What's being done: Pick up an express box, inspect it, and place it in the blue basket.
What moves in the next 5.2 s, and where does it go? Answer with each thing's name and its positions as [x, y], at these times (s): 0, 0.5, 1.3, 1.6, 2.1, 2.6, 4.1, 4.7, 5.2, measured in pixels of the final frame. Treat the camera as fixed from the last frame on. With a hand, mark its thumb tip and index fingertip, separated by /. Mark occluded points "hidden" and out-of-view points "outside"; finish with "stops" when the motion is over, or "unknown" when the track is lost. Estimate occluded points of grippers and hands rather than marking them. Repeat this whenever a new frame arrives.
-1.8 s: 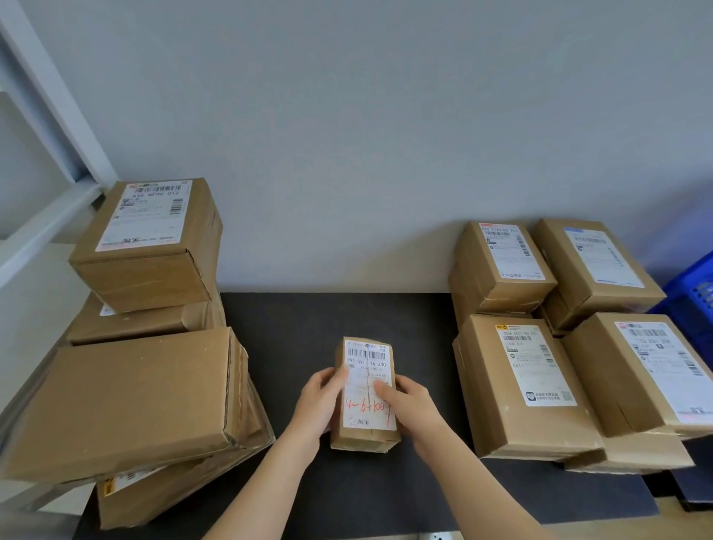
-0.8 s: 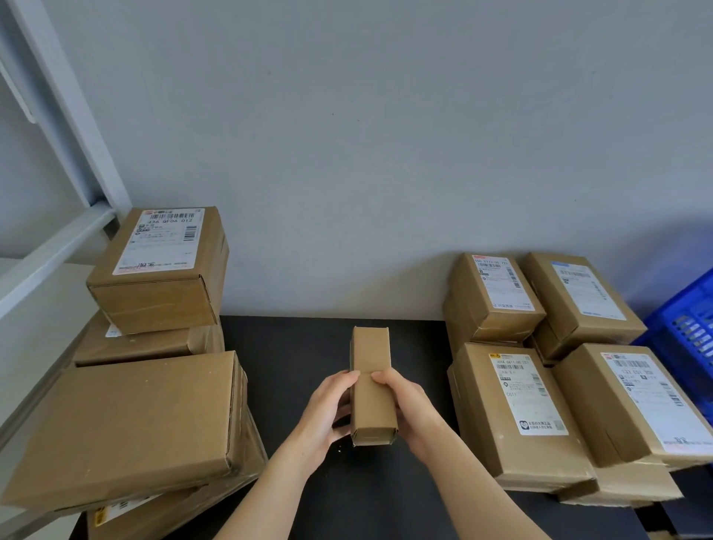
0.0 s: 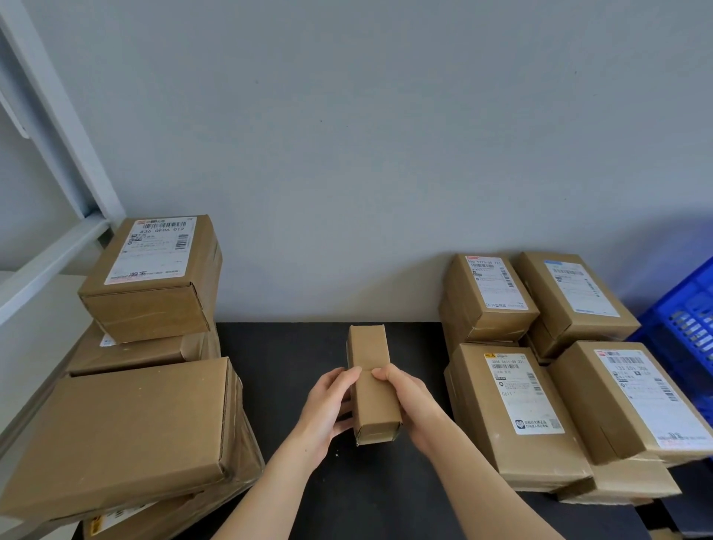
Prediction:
small cardboard box with red handwriting on its label: [373, 384] [374, 376] [366, 367] [365, 362] [366, 363] [370, 358] [358, 363] stops
left hand: [359, 367]/[350, 366] [353, 358]/[344, 353] [356, 352]/[342, 344] [356, 347]/[342, 337] [355, 348]/[345, 338] [347, 341]/[341, 340] [346, 341]/[346, 346] [340, 343]/[345, 347] [347, 347]/[340, 339]
right hand: [371, 370]/[371, 371] [372, 360]/[391, 350] [366, 358]/[383, 346] [366, 354]/[382, 341] [368, 353]/[381, 341] [379, 350]/[391, 339] [356, 354]/[361, 350] [354, 354]/[354, 357] [356, 367]/[358, 350]

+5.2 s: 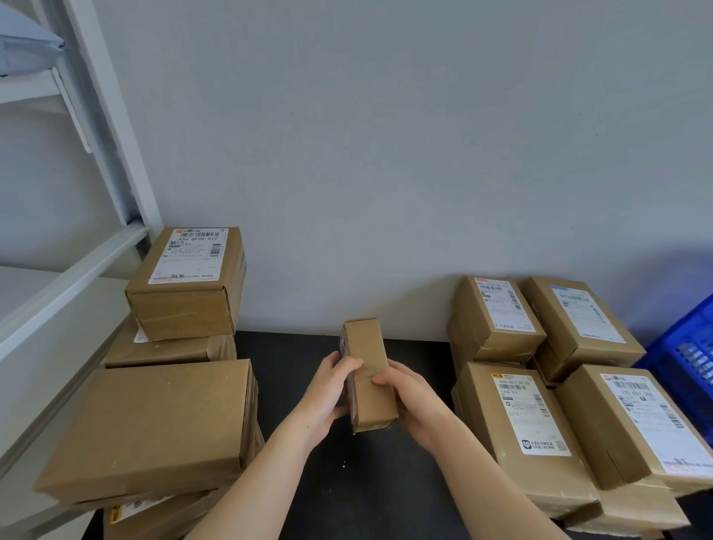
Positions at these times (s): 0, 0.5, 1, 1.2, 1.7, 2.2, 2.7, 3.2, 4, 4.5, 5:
small cardboard box with red handwriting on its label: [368, 375] [380, 362] [406, 330] [416, 327] [426, 327] [423, 338] [417, 358] [419, 358] [412, 356] [402, 355] [409, 345]
left hand: [361, 357]/[353, 350] [387, 377]/[361, 330] [421, 351]/[386, 301] [438, 349]/[399, 299] [448, 351]/[408, 300] [442, 357]/[405, 309] [401, 327]/[395, 343] [409, 343]/[406, 350] [395, 343]/[398, 349] [392, 344]/[374, 327] [399, 335]/[385, 317]
right hand: [369, 377]/[370, 361] [400, 355]/[389, 348] [423, 315]/[411, 316] [422, 315]/[419, 317] [433, 317]/[428, 317] [435, 312]/[424, 320] [420, 350]/[418, 311] [432, 340]/[422, 323] [422, 374]/[419, 329] [418, 354]/[416, 319] [417, 357]/[423, 321]

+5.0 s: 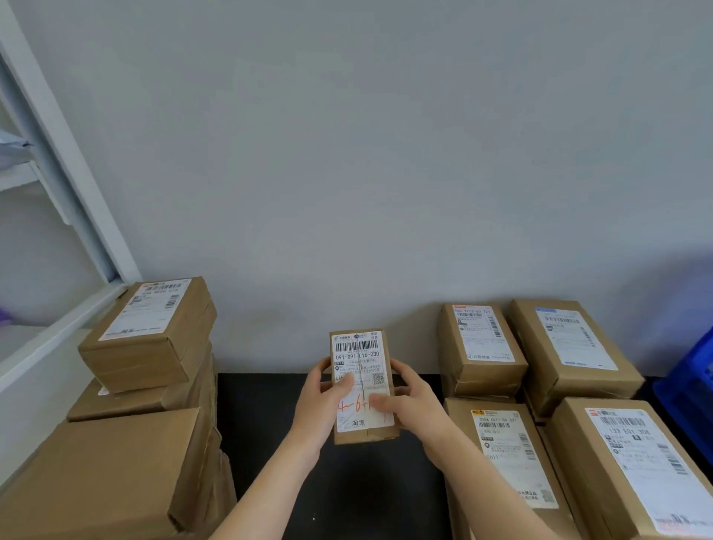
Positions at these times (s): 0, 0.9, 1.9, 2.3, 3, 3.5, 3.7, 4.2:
small cardboard box with red handwriting on its label: [363, 385] [680, 367] outside outside outside outside outside outside
left hand: [351, 375]/[338, 357] [664, 352]/[630, 322] outside outside outside outside outside outside
right hand: [368, 398]/[380, 358] outside outside outside outside outside outside outside

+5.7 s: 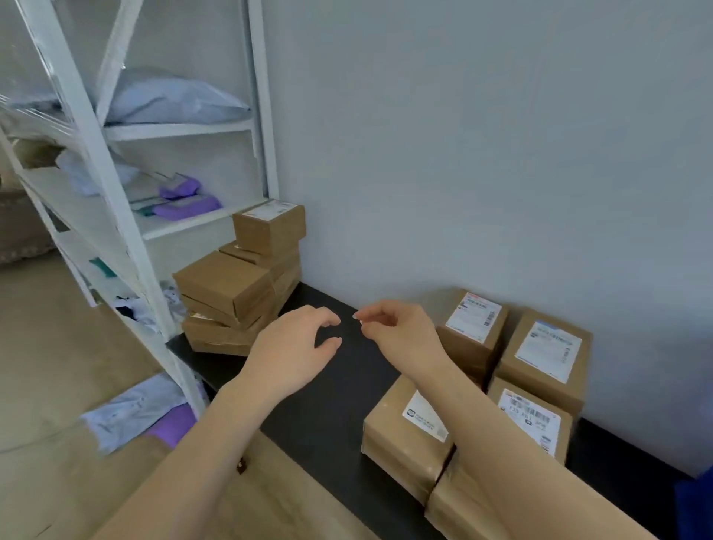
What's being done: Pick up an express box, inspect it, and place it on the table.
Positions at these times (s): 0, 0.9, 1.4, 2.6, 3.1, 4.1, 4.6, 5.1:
cardboard box with a printed white shipping label: [270, 226] [261, 193] [255, 204] [322, 299] [324, 315] [327, 321] [326, 321] [328, 313]
left hand: [342, 332]/[344, 310] [263, 203]/[262, 184] [267, 200]/[265, 199] [339, 310]/[333, 300] [336, 326]/[334, 316] [337, 329]/[335, 327] [337, 329]/[333, 327] [330, 304]/[332, 312]
right hand: [363, 319]/[349, 312] [285, 215]/[299, 213] [274, 213]/[294, 232] [347, 317]/[354, 318] [342, 329]/[362, 338] [342, 336]/[360, 344] [342, 335]/[357, 342] [350, 329]/[372, 330]

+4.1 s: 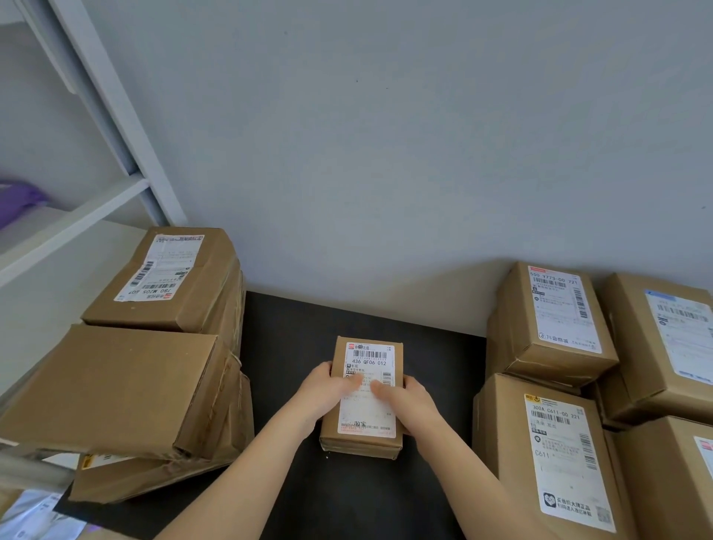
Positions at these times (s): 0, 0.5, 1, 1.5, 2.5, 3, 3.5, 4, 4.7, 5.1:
cardboard box with a printed white shipping label: [364, 396] [364, 396] [367, 384] [364, 384] [370, 387] [370, 386] [367, 389] [361, 380] [366, 381] [373, 385]
left hand: [360, 376]/[347, 365] [361, 378]/[344, 365] [338, 344]/[336, 346] [346, 346]/[333, 339] [366, 356]/[349, 342] [364, 356]/[350, 341] [360, 356]/[345, 343] [349, 345]/[327, 346] [363, 361]/[334, 344] [370, 371]/[347, 352]
right hand: [370, 383]/[389, 375] [371, 382]/[386, 375] [383, 372]/[404, 352] [392, 357]/[392, 354] [367, 367]/[388, 359] [367, 367]/[386, 360] [364, 369]/[382, 364] [380, 367]/[388, 361] [367, 362]/[403, 359] [381, 367]/[397, 367]

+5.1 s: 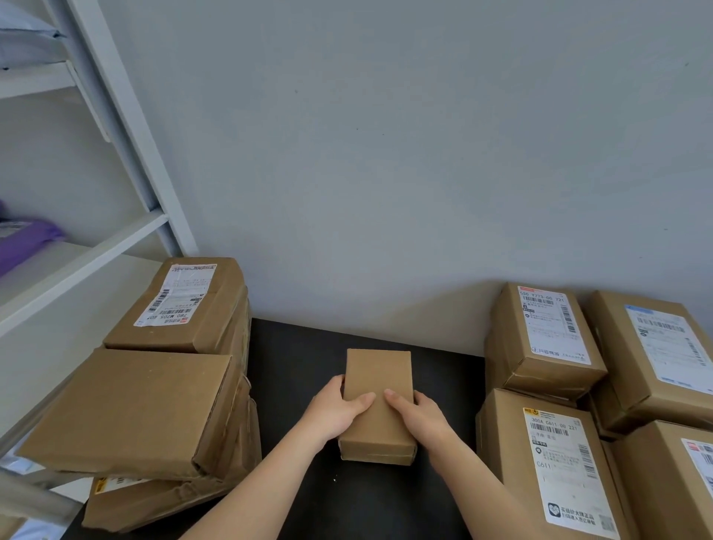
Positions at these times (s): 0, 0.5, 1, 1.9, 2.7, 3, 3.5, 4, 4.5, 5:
left hand: [375, 389]/[352, 372] [377, 391]/[353, 375] [376, 393]/[353, 378] [354, 365]/[346, 371] [371, 362]/[340, 360] [371, 371]/[347, 356] [381, 384]/[356, 362] [381, 385]/[358, 361] [380, 385]/[360, 361] [377, 380]/[349, 357]
right hand: [385, 385]/[401, 387] [387, 388]/[402, 389] [386, 387]/[402, 390] [397, 391]/[400, 398] [389, 375]/[408, 369] [389, 366]/[400, 375] [382, 385]/[398, 382] [381, 385]/[401, 382] [382, 388]/[402, 383] [381, 382]/[399, 381]

